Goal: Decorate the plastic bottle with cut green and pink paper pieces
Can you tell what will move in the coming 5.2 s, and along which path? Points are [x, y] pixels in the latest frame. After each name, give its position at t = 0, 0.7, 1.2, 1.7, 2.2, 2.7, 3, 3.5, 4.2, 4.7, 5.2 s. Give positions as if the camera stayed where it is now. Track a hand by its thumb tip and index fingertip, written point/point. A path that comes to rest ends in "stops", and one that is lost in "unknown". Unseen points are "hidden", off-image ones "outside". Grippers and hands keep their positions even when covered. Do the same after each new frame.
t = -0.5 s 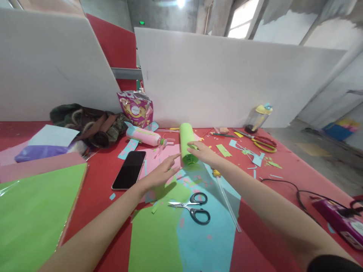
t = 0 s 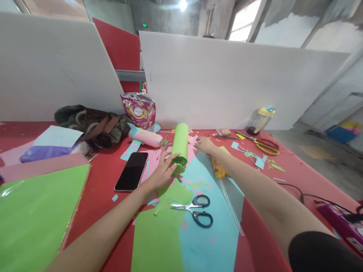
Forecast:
black-handled scissors: [193, 209] [193, 209] [193, 209] [193, 209] [192, 208] [204, 193] [207, 196] stops
green paper-wrapped bottle: [180, 144] [181, 145] [194, 148] stops
pink paper sheet: [192, 146] [192, 145] [181, 154] [178, 165] [173, 163] [178, 155] [181, 158] [192, 172] [195, 172] [193, 171] [191, 168]
left hand: [176, 163]/[178, 155] [174, 162]/[179, 155] [171, 156]/[180, 158] [175, 167]/[173, 162] [165, 161]/[164, 160] [171, 157]/[166, 157] [175, 162]/[171, 159] [184, 174]/[179, 171] [187, 174]/[182, 172] [185, 173]/[181, 167] [183, 164]/[179, 159]
right hand: [194, 144]/[195, 140] [193, 143]/[194, 138] [193, 154]/[191, 159] [196, 208]/[197, 202] [206, 209]/[199, 214] [203, 200]/[209, 202] [206, 205]/[209, 199] [212, 198]/[210, 197] [212, 195]/[211, 199] [211, 196]/[212, 199] [208, 199]/[213, 200]

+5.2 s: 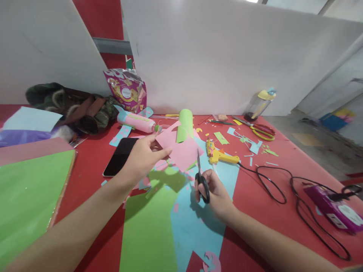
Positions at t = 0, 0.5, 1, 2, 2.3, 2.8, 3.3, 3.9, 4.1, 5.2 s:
black-handled scissors: [200, 177] [201, 178] [200, 179] [199, 180] [198, 181] [200, 181] [199, 181] [196, 186] [199, 183] [198, 183]
pink paper sheet: [181, 150] [185, 152] [185, 156] [182, 151] [180, 148] [183, 153] [183, 151] [182, 151] [188, 146] [189, 150]
left hand: [174, 148]/[170, 143] [186, 154]/[181, 149] [187, 164]/[172, 176] [182, 159]/[180, 158] [179, 154]/[176, 153] [183, 159]/[173, 165] [180, 157]/[170, 162] [175, 144]/[171, 143] [177, 143]/[178, 146] [189, 166]/[186, 181]
right hand: [200, 183]/[206, 184] [201, 185]/[206, 186] [202, 188]/[204, 185] [200, 186]/[203, 186] [198, 188]/[203, 187] [202, 190]/[202, 185] [199, 188]/[203, 187] [196, 193]/[202, 191] [199, 190]/[204, 189] [199, 192]/[200, 189]

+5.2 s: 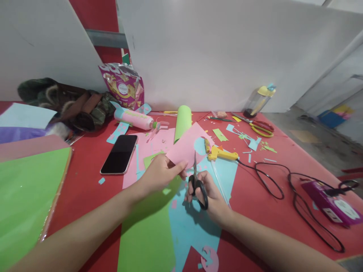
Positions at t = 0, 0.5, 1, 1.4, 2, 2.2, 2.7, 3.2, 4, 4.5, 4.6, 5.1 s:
pink paper sheet: [187, 147] [189, 146] [189, 147] [191, 149] [194, 150] [196, 151] [196, 152] [194, 152] [198, 158] [195, 158] stops
left hand: [187, 163]/[184, 177] [182, 159]/[179, 169] [186, 161]/[183, 174] [187, 164]/[182, 180] [184, 163]/[178, 173] [181, 160]/[175, 169] [187, 162]/[183, 172] [183, 161]/[177, 173] [189, 167]/[181, 179] [182, 163]/[177, 172] [182, 161]/[176, 172] [185, 161]/[180, 172]
right hand: [197, 188]/[199, 185] [197, 187]/[200, 185] [194, 190]/[198, 188] [196, 191]/[198, 187] [195, 190]/[200, 187] [194, 189]/[200, 189] [194, 191]/[197, 192] [198, 192]/[194, 192] [197, 190]/[196, 188] [195, 189]/[197, 189] stops

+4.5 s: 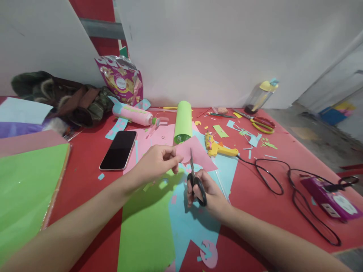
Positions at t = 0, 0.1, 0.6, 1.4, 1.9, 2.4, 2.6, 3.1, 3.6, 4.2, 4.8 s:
pink paper sheet: [196, 153] [195, 154] [194, 155] [194, 158] [193, 159] [193, 162] [193, 161] [188, 159] [188, 163] [188, 164] [186, 160]
left hand: [182, 159]/[177, 168] [182, 157]/[176, 168] [186, 157]/[180, 168] [184, 160]/[176, 171] [185, 157]/[178, 166] [187, 166]/[180, 177] [186, 165]/[178, 175] [182, 159]/[175, 169] [186, 161]/[178, 174] stops

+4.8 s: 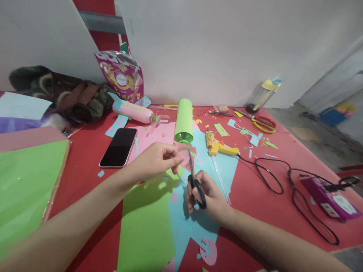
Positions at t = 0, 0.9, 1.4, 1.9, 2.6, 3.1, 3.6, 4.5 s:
black-handled scissors: [193, 178] [194, 177] [194, 177] [200, 169] [180, 190] stops
pink paper sheet: [187, 158] [188, 157] [184, 169] stops
small pink paper circle: hidden [183, 155] [180, 154] [177, 146] [171, 146] [173, 145] stops
yellow hot glue gun: [217, 147] [217, 147] [217, 147] [217, 147] [217, 147] [214, 146] [218, 148] [205, 166]
left hand: [184, 159]/[176, 171] [185, 159]/[177, 170] [182, 154]/[174, 166] [174, 146]/[173, 155] [169, 146]/[168, 147] [169, 144]/[168, 149] [169, 146]/[171, 148] [170, 144]/[172, 145]
right hand: [193, 187]/[199, 187] [195, 186]/[201, 186] [194, 185]/[200, 186] [193, 178]/[200, 174] [188, 195]/[184, 187] [227, 154]/[219, 143] [218, 154]/[216, 147] [211, 163]/[211, 165]

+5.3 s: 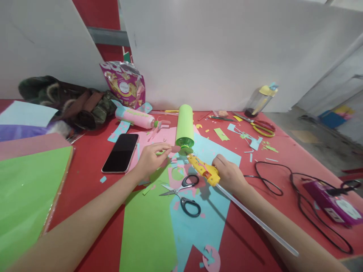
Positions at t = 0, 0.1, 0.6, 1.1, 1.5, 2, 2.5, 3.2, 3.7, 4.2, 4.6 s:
small pink paper circle: [175, 149] [175, 149] [175, 149] [176, 149] [174, 149] [179, 154] [186, 160] [187, 151] stops
yellow hot glue gun: [206, 171] [206, 171] [207, 170] [207, 171] [212, 168] [223, 150] [224, 156] stops
left hand: [172, 150]/[173, 152] [172, 150]/[173, 152] [172, 150]/[173, 152] [171, 149]/[172, 151] [171, 149]/[172, 151] [174, 152]/[174, 155] [182, 159]/[180, 162] [176, 155]/[175, 144] [179, 154]/[186, 142] [182, 153]/[186, 144] [181, 150]/[185, 145]
right hand: [212, 167]/[213, 171] [212, 167]/[213, 171] [214, 167]/[215, 170] [215, 166]/[216, 169] [223, 162]/[219, 163] [225, 157]/[227, 151] [194, 166]/[192, 161] [189, 153]/[190, 157] [190, 152]/[191, 156] [191, 151]/[191, 154] [191, 149]/[191, 147]

